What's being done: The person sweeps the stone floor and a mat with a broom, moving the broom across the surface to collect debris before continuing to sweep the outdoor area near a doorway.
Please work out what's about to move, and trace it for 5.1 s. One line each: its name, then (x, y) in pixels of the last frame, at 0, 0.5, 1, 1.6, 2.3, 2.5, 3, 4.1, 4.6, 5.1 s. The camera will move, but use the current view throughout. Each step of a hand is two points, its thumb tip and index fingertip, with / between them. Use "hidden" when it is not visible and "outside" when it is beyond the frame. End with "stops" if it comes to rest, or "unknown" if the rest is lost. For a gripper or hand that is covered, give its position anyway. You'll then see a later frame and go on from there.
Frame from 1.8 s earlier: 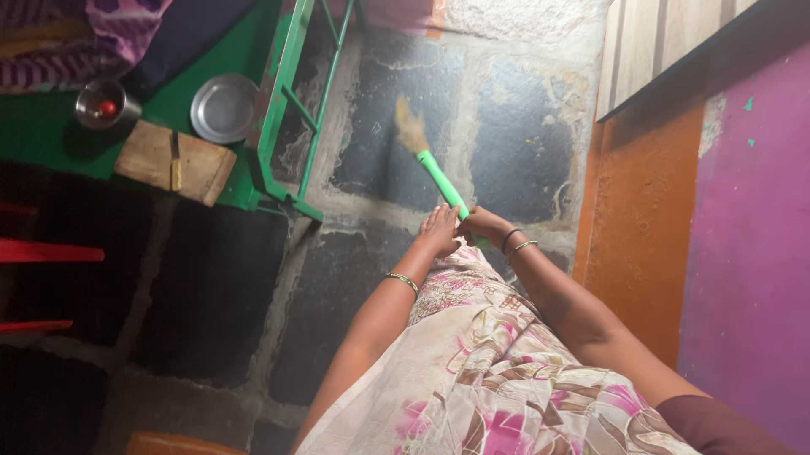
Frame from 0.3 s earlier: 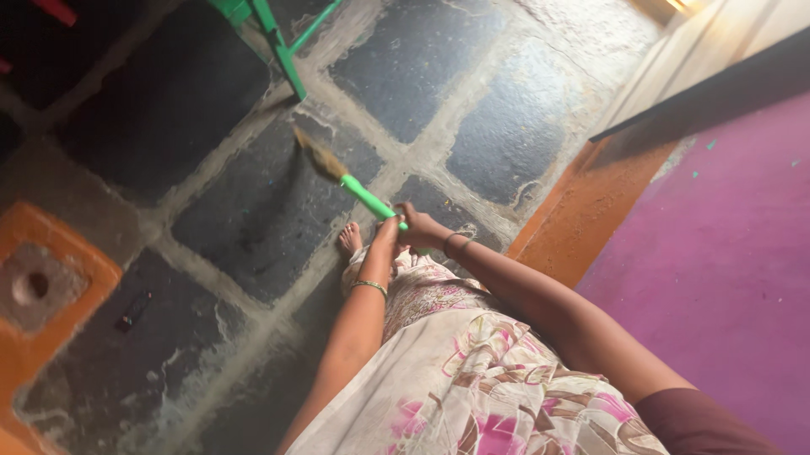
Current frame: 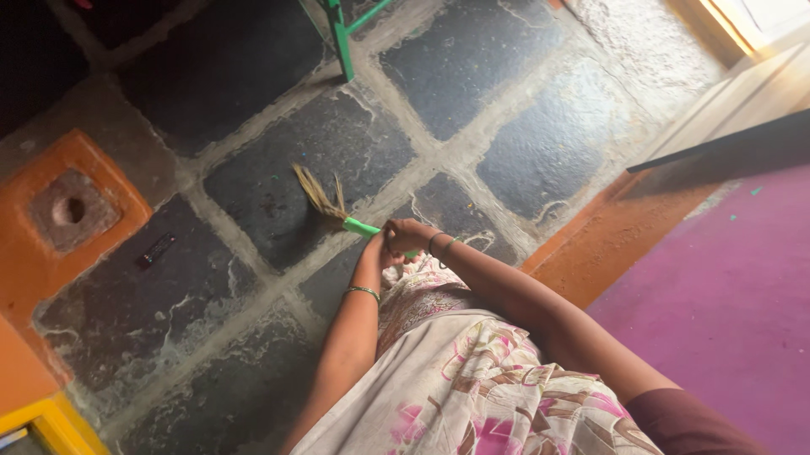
grass broom with green handle: (349, 224) (423, 196) (365, 201) (343, 271) (273, 310) (252, 380) (307, 333) (290, 348) (346, 254) (275, 308)
left hand: (400, 225)/(399, 226) (441, 246)/(439, 239) (399, 250)/(386, 242) (377, 306)/(376, 307) (329, 347)/(329, 347) (312, 381)/(314, 383) (353, 368)/(351, 369) (339, 358)/(346, 362) (367, 321)/(353, 306) (338, 348)/(315, 347)
right hand: (387, 242)/(389, 234) (440, 205)/(443, 193) (445, 222)/(439, 210) (418, 251)/(415, 241) (387, 285)/(381, 274) (381, 294)/(375, 283) (372, 312)/(363, 301) (393, 289)/(386, 280) (406, 284)/(399, 275) (385, 290)/(376, 282)

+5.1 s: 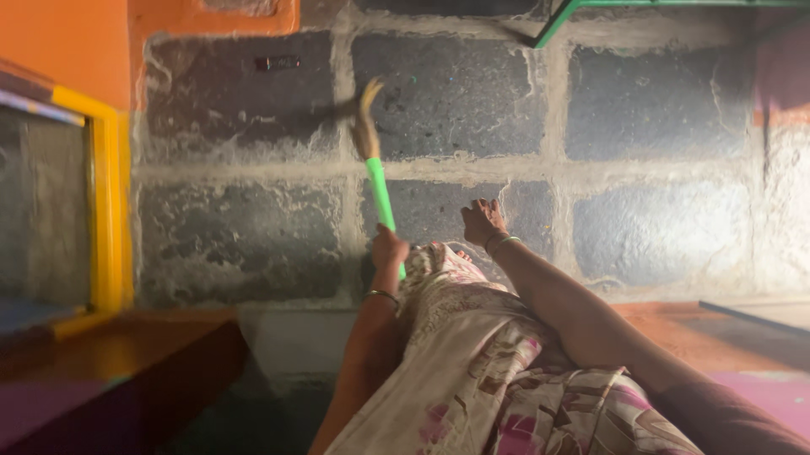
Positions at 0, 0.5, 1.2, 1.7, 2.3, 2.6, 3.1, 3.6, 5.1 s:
grass broom with green handle: (376, 172) (374, 209) (354, 209) (362, 240) (418, 185) (365, 210) (437, 199) (413, 172) (418, 176)
left hand: (399, 241)/(380, 227) (400, 258)/(391, 255) (390, 265)/(377, 256) (403, 268)/(399, 272) (427, 259)/(412, 237) (401, 262)/(388, 257) (426, 258)/(420, 249) (414, 244)/(403, 224) (413, 227)/(407, 221)
right hand: (470, 226)/(466, 216) (457, 221)/(450, 210) (463, 226)/(458, 214) (464, 226)/(460, 216) (468, 221)/(464, 210) (474, 219)/(470, 208) (477, 212)/(474, 192) (493, 205)/(496, 188) (524, 210)/(530, 198)

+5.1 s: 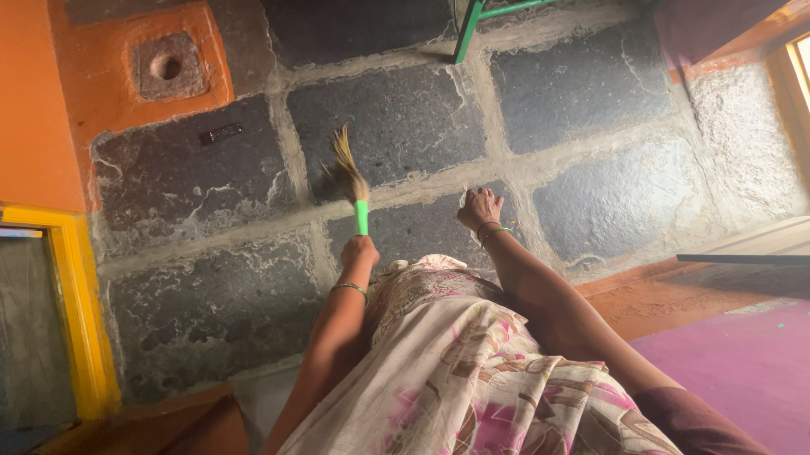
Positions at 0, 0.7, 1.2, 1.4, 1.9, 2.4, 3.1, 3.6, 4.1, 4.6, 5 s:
grass broom with green handle: (361, 203) (427, 159) (360, 206) (393, 203) (437, 165) (346, 200) (456, 179) (346, 188) (409, 199) (420, 158) (351, 197)
left hand: (367, 252)/(362, 248) (402, 237)/(400, 209) (373, 247)/(366, 245) (392, 249)/(388, 247) (408, 237)/(407, 210) (367, 244)/(359, 241) (420, 238)/(422, 220) (370, 239)/(360, 232) (405, 252)/(401, 242) (404, 228)/(398, 202) (370, 245)/(366, 244)

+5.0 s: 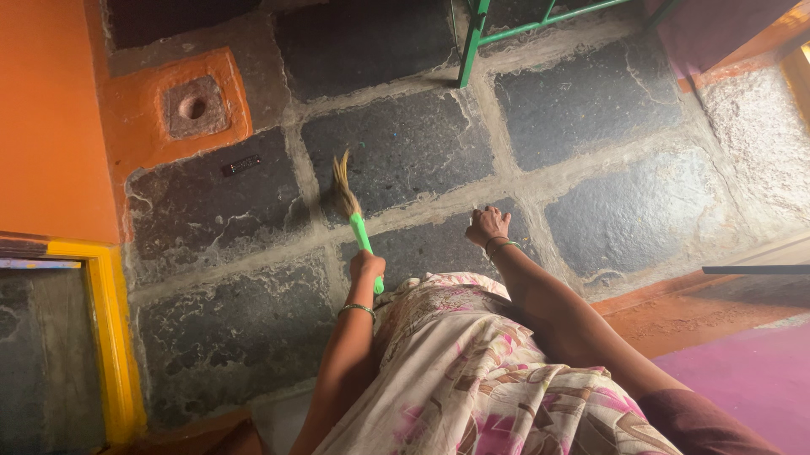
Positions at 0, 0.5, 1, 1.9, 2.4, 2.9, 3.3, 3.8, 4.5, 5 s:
grass broom with green handle: (357, 220) (438, 206) (407, 183) (449, 210) (400, 197) (384, 219) (442, 205) (394, 221) (483, 227) (428, 246)
left hand: (377, 266)/(372, 265) (415, 263)/(416, 248) (401, 253)/(393, 228) (416, 271)/(420, 244) (394, 258)/(391, 245) (394, 262)/(392, 260) (414, 253)/(416, 240) (402, 258)/(401, 262) (445, 272)/(447, 249) (423, 280)/(421, 281)
right hand: (476, 230)/(475, 218) (475, 228)/(474, 215) (477, 225)/(476, 215) (469, 228)/(470, 217) (474, 224)/(472, 214) (482, 232)/(484, 223) (481, 239)/(485, 230) (492, 261)/(495, 253) (505, 284)/(511, 276) (501, 292)/(504, 283)

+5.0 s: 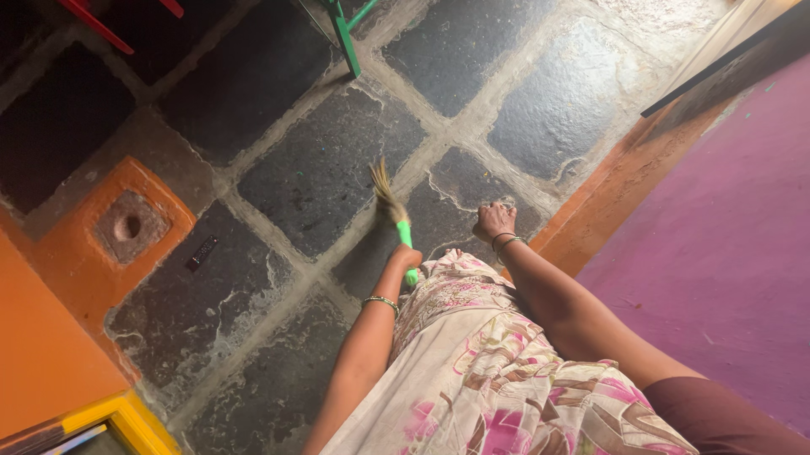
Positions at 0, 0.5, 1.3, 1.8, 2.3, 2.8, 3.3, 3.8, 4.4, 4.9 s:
grass broom with green handle: (401, 224) (444, 157) (470, 141) (474, 91) (500, 105) (577, 76) (498, 59) (543, 67) (586, 70) (625, 32)
left hand: (413, 254)/(412, 257) (438, 212)/(428, 194) (471, 182)/(470, 183) (484, 145)/(476, 135) (518, 140)/(515, 142) (569, 115)/(566, 110) (523, 94)/(518, 95) (555, 97)/(553, 97) (600, 103)/(597, 101) (612, 73)/(611, 71)
right hand: (483, 226)/(482, 218) (500, 203)/(499, 197) (554, 191)/(555, 185) (573, 182)/(577, 174) (590, 150)/(590, 143) (627, 159)/(629, 154) (612, 139)/(613, 135) (612, 117)/(610, 111) (645, 121)/(649, 115) (656, 118)/(658, 113)

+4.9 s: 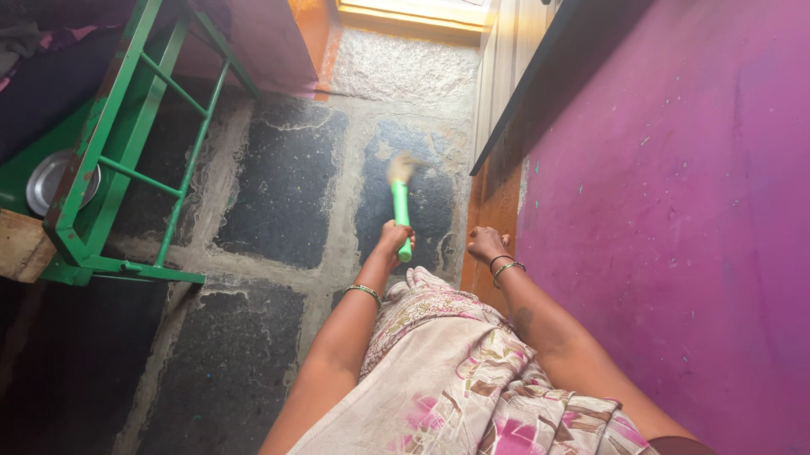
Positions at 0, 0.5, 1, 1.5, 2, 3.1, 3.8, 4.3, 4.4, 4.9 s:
grass broom with green handle: (400, 195) (372, 228) (427, 186) (360, 235) (417, 194) (404, 196) (355, 242) (407, 189) (398, 184) (353, 239)
left hand: (412, 232)/(410, 229) (408, 247)/(406, 243) (428, 232)/(424, 224) (402, 249)/(401, 248) (425, 235)/(419, 227) (411, 228)/(408, 224) (392, 251)/(392, 249) (410, 234)/(400, 222) (407, 231)/(393, 213) (391, 252)/(389, 251)

